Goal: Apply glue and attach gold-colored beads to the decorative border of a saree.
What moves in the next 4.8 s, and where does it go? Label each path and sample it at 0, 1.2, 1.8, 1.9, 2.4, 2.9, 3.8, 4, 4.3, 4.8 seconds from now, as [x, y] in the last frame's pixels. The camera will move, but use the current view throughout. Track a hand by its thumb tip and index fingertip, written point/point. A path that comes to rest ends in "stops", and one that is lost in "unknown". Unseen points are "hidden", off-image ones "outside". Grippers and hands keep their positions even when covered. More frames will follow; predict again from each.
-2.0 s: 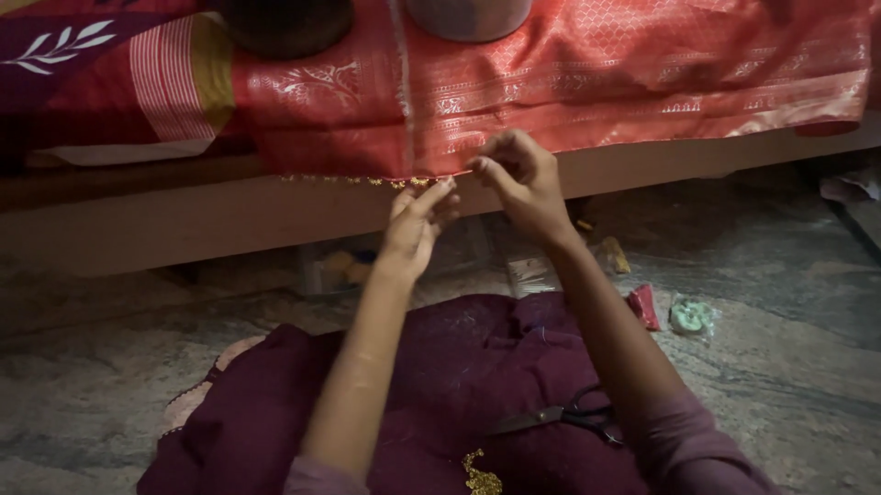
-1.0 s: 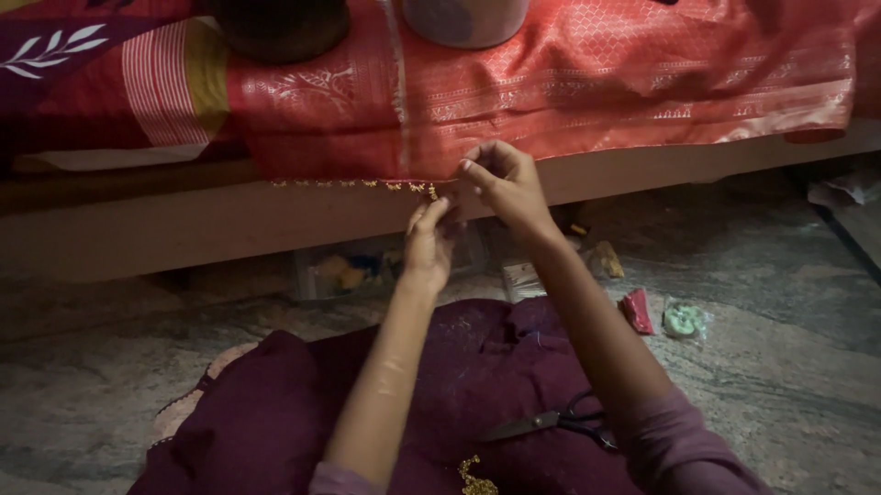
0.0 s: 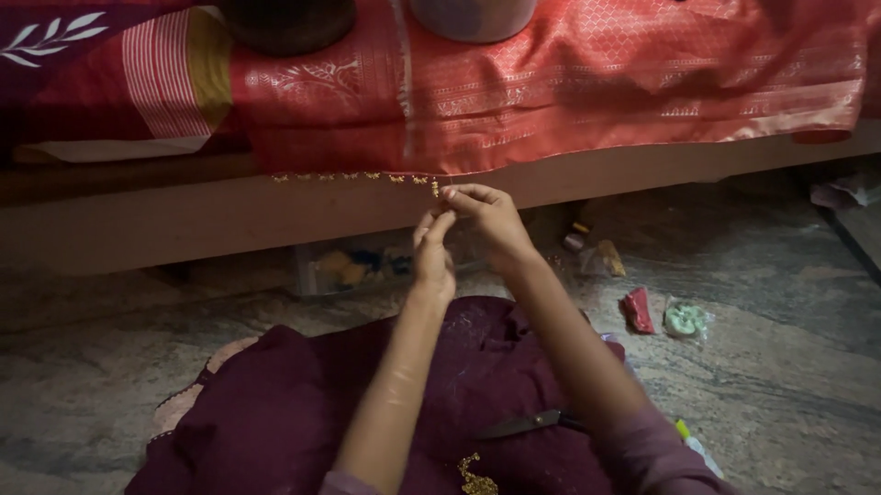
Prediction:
left hand: [445, 215]/[450, 207] [438, 180]/[434, 183] [439, 179]/[433, 183] [440, 179]/[432, 180] [422, 165]/[442, 155] [427, 168]/[448, 161] [433, 183]/[449, 178] [441, 188]/[450, 177] [444, 197]/[447, 181] [436, 194]/[444, 186]
right hand: [451, 195]/[444, 194] [455, 197]/[452, 188] [453, 194]/[449, 184] [453, 193]/[449, 184] [462, 161]/[470, 149] [508, 157]/[507, 156] [481, 174]/[470, 170] [475, 171]/[468, 168] stops

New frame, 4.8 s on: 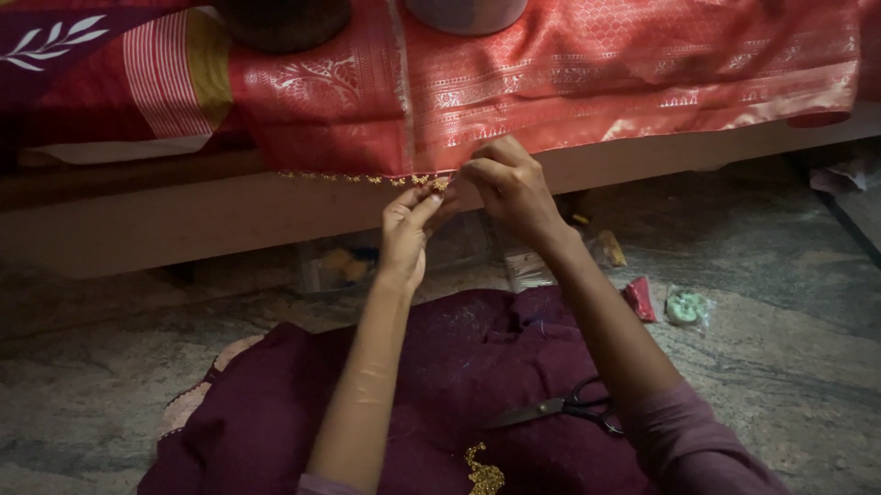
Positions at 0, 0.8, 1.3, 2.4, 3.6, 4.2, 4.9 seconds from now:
right hand: [469, 174]/[465, 169] [468, 180]/[460, 174] [458, 190]/[451, 179] [458, 197]/[453, 181] stops

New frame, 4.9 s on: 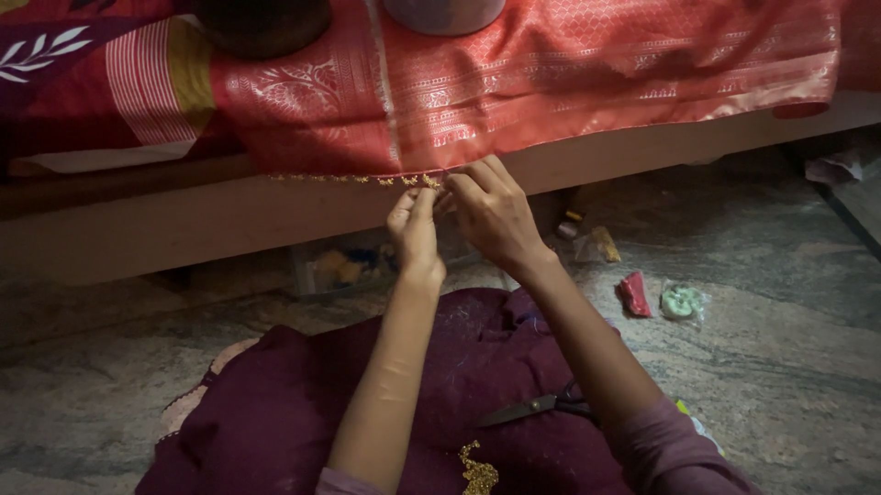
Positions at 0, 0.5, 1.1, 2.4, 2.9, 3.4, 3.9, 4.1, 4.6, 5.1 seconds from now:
small gold bead cluster on red thread: [429, 182] [429, 181] [428, 179] [441, 171] [441, 171] [442, 175] [447, 168] [449, 167] [444, 164] [439, 161]
left hand: [429, 187]/[435, 190] [427, 185]/[433, 191] [426, 188]/[432, 192] [433, 191]/[445, 187] [426, 197]/[435, 193] [440, 202]/[449, 200] [440, 183]/[442, 176] [445, 185]/[446, 177] [431, 169]/[424, 170] [423, 171]/[420, 167]
right hand: [458, 193]/[451, 182] [455, 192]/[447, 182] [452, 191]/[445, 179] [478, 199]/[480, 199] [455, 199]/[453, 187] [448, 185]/[435, 189] [454, 192]/[454, 184] [459, 183]/[458, 175] [441, 168]/[446, 155] [454, 178]/[452, 168]

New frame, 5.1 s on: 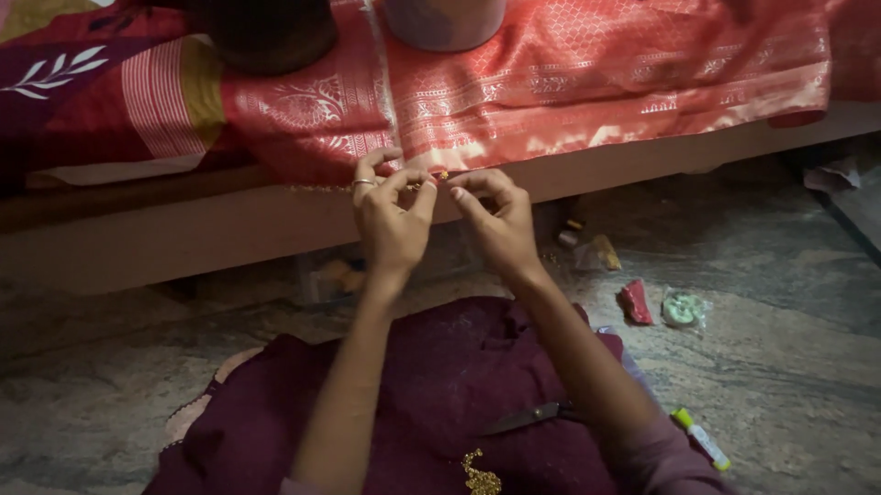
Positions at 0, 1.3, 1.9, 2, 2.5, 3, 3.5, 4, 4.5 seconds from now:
right hand: [457, 191]/[455, 182] [453, 198]/[449, 197] [461, 188]/[455, 190] [463, 186]/[455, 189] [464, 186]/[458, 191] [459, 189]/[460, 186] [440, 183]/[451, 159] [456, 186]/[453, 175] [451, 195]/[447, 193]

